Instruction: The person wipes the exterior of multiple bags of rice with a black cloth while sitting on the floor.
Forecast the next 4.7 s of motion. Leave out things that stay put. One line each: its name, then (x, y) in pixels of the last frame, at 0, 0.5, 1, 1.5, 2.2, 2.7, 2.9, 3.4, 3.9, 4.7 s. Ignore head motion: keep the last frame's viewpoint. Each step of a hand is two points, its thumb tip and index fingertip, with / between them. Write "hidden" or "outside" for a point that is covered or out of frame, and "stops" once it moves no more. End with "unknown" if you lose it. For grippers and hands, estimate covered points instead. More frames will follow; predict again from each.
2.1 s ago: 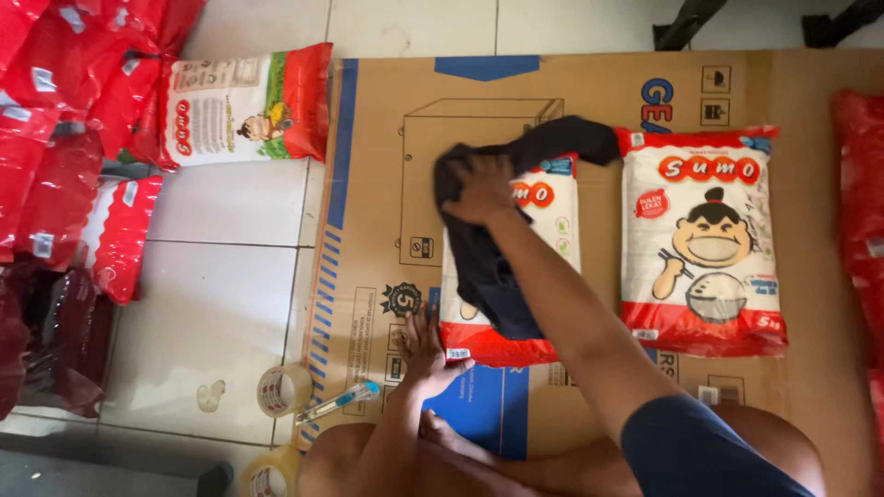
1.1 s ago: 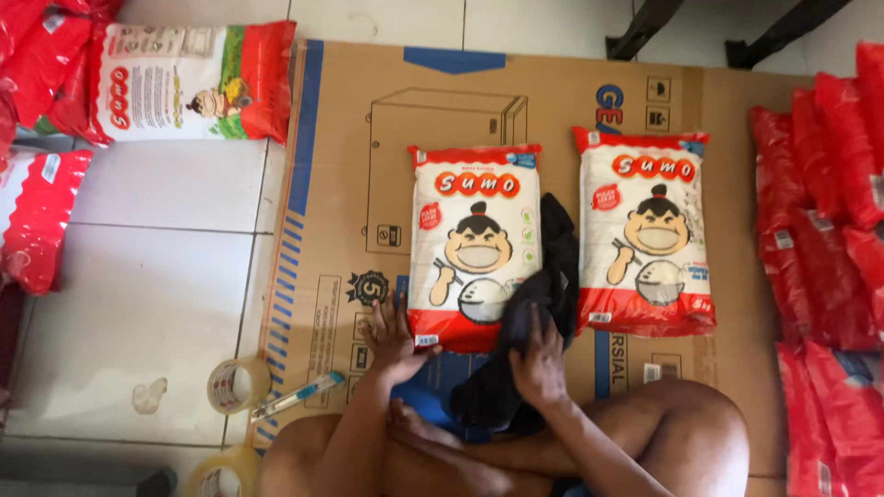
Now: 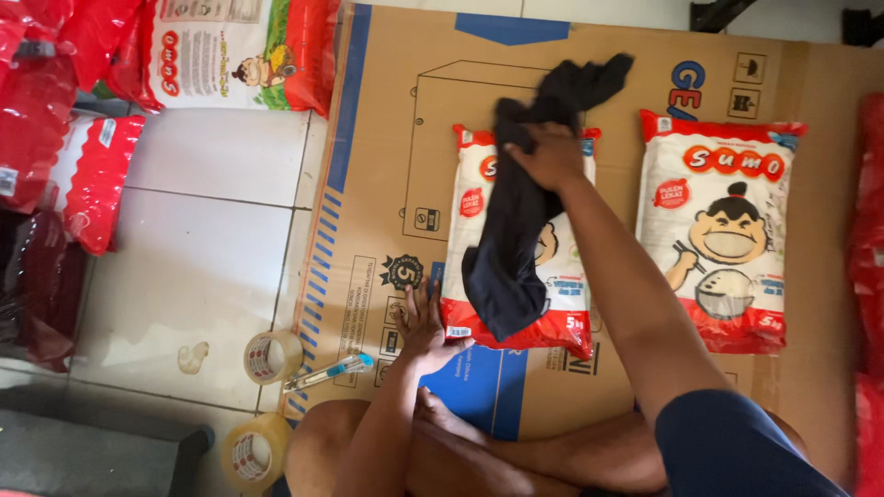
black cloth: (525, 200) (572, 306) (543, 212) (522, 203) (559, 324) (563, 281) (555, 231) (487, 194) (548, 196) (549, 253)
left hand: (477, 340)/(435, 283) (463, 347)/(435, 282) (476, 342)/(436, 282) (474, 345)/(437, 284) (448, 350)/(434, 283) (460, 351)/(437, 283) (478, 340)/(436, 283) (478, 343)/(433, 287) (478, 345)/(437, 295) (468, 349)/(436, 285)
right hand: (507, 148)/(519, 127) (546, 320)/(585, 287) (519, 170)/(556, 138) (500, 155)/(518, 131) (550, 321)/(597, 305) (571, 239)/(593, 249) (574, 175)/(599, 183) (446, 179)/(461, 141) (547, 164)/(587, 136) (527, 222)/(577, 179)

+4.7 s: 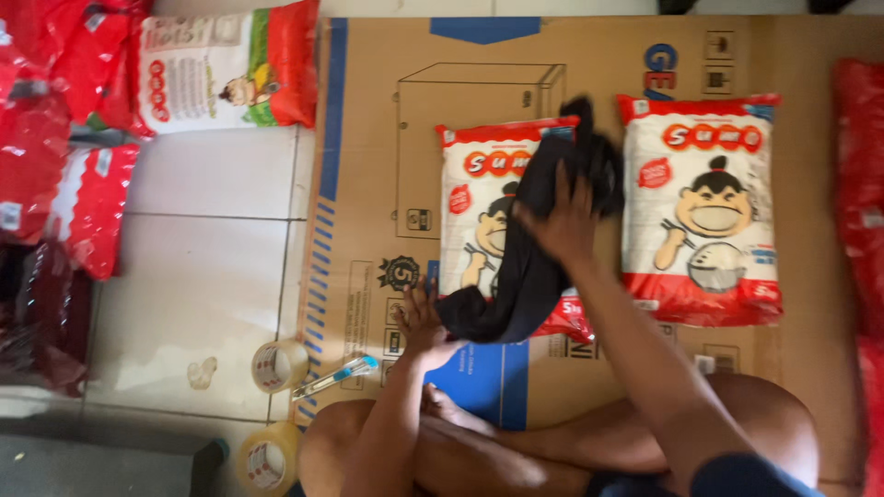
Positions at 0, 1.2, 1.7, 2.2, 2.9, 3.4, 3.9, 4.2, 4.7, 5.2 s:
black cloth: (539, 242) (533, 291) (475, 270) (560, 286) (567, 284) (554, 329) (590, 401) (687, 425) (675, 379) (589, 357)
red and white Sumo rice bag: (511, 231) (508, 224) (511, 227) (510, 230) (508, 235) (508, 223) (533, 296) (578, 362) (555, 327) (540, 249)
left hand: (468, 342)/(432, 282) (467, 327)/(438, 295) (443, 341)/(440, 338) (450, 342)/(444, 332) (459, 343)/(450, 326) (473, 323)/(457, 316) (481, 382)/(469, 371) (484, 370)/(495, 373) (448, 335)/(449, 288) (522, 322)/(504, 284)
right hand: (514, 213)/(559, 166) (514, 330)/(528, 290) (500, 330)/(469, 314) (541, 349)/(533, 309) (545, 288)/(574, 248) (563, 303)/(589, 298) (625, 370)/(625, 373) (733, 390)/(731, 374) (733, 332)/(730, 319) (606, 329)/(600, 315)

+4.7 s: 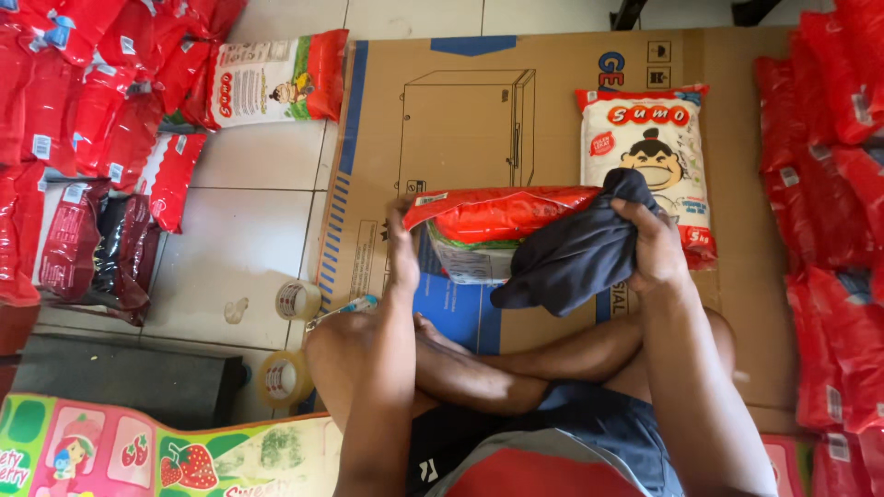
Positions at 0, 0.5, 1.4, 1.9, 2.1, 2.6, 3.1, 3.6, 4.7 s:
black cloth: (580, 251) (548, 288) (550, 274) (506, 230) (508, 226) (488, 148) (496, 141) (537, 164) (516, 245)
red and white Sumo rice bag: (500, 228) (506, 199) (500, 203) (498, 206) (498, 206) (498, 206) (498, 206) (498, 206) (499, 198)
left hand: (417, 222)/(423, 199) (488, 248)/(475, 223) (481, 231)/(449, 230) (445, 256)/(420, 258) (432, 266)/(402, 277) (432, 279)/(399, 283) (429, 286)/(399, 287) (427, 277)/(396, 288) (464, 275)/(453, 280)
right hand: (612, 207)/(615, 203) (559, 261)/(557, 254) (571, 245)/(573, 239) (480, 298)/(487, 251) (478, 283)/(491, 226) (447, 171)/(479, 138) (468, 147)/(493, 134) (516, 177)/(554, 154) (486, 280)/(509, 230)

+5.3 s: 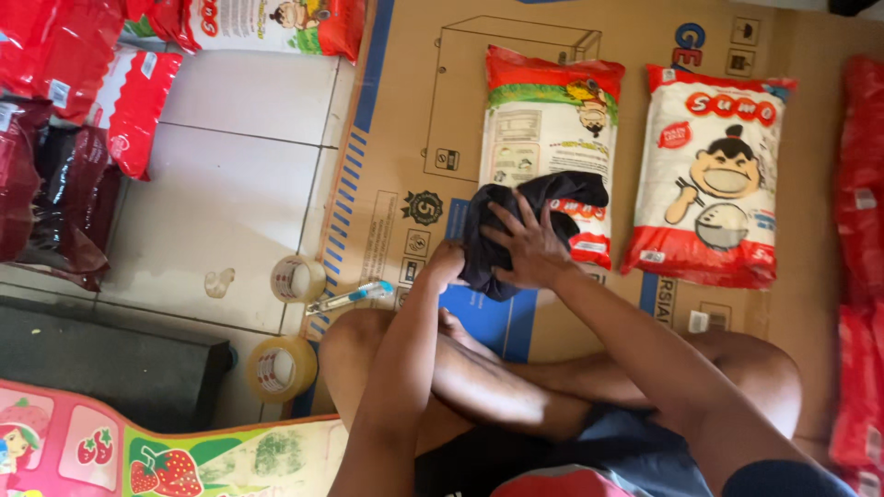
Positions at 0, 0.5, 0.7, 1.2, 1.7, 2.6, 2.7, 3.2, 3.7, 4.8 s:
black cloth: (518, 228) (513, 112) (509, 142) (564, 204) (581, 227) (515, 203) (513, 197) (651, 230) (650, 248) (487, 189)
right hand: (497, 272)/(484, 232) (473, 140)/(485, 103) (469, 181)/(479, 146) (542, 254)/(538, 223) (571, 257)/(572, 222) (481, 256)/(492, 227) (489, 252)/(492, 219) (664, 270)/(682, 239) (670, 269)/(681, 246) (469, 243)/(471, 203)

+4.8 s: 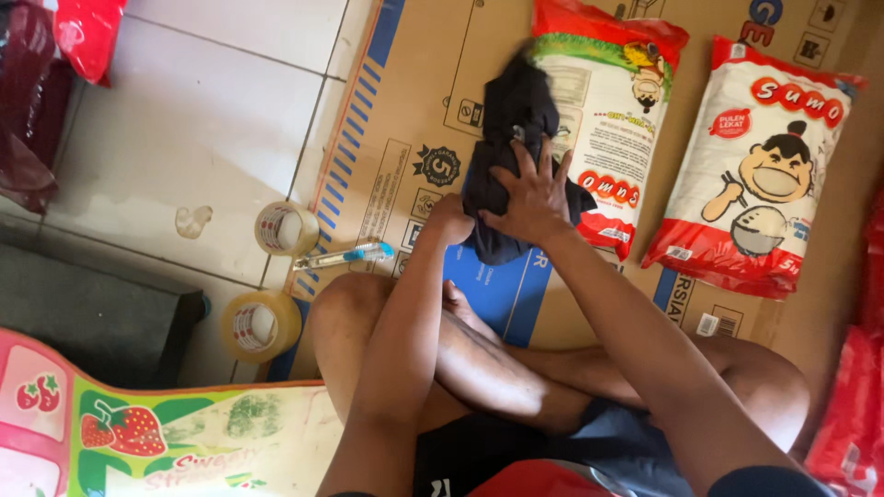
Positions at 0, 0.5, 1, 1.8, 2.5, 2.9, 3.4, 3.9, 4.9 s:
black cloth: (515, 159) (551, 111) (524, 148) (534, 150) (670, 204) (566, 190) (577, 73) (573, 39) (638, 226)
left hand: (467, 222)/(471, 216) (489, 200)/(489, 202) (479, 215)/(487, 214) (477, 207)/(485, 208) (488, 204)/(488, 209) (489, 210)/(489, 213) (492, 210)/(483, 222) (490, 211)/(483, 224) (499, 195)/(484, 192)
right hand: (486, 217)/(495, 172) (519, 141)/(529, 116) (506, 194)/(505, 176) (504, 236)/(501, 183) (675, 243)/(698, 199) (527, 251)/(531, 197) (526, 108)/(537, 66) (539, 45)/(551, 8) (647, 232)/(655, 240)

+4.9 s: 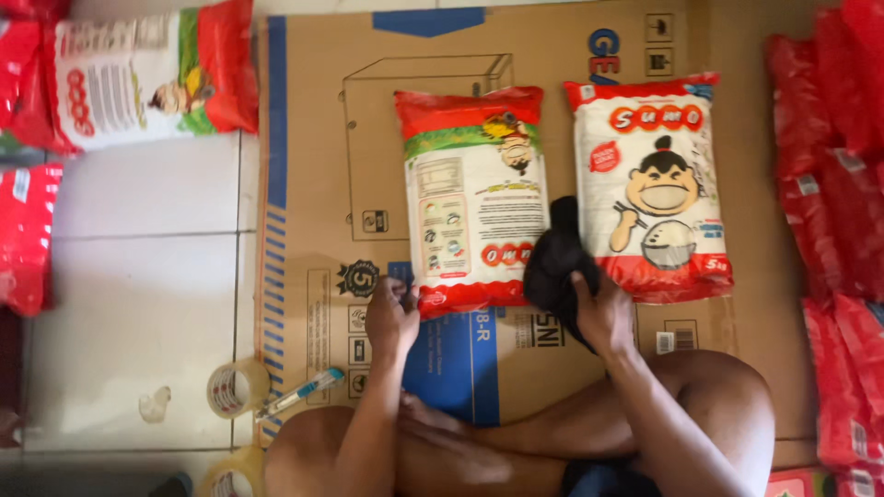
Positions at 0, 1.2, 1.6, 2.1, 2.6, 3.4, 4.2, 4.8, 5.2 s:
black cloth: (561, 271) (531, 98) (544, 231) (517, 125) (541, 202) (536, 256) (458, 105) (461, 107) (531, 166)
left hand: (418, 289)/(405, 288) (456, 252)/(426, 243) (451, 256)/(424, 247) (450, 258)/(424, 250) (448, 256)/(423, 247) (448, 257)/(423, 248) (453, 260)/(428, 252) (446, 264)/(419, 251) (449, 258)/(422, 247)
right hand: (569, 276)/(582, 278) (502, 104)/(531, 96) (520, 266)/(546, 246) (485, 153)/(538, 118) (535, 217)/(552, 209) (514, 293)/(540, 260) (438, 138)/(455, 110) (457, 122)/(477, 102) (517, 206)/(538, 187)

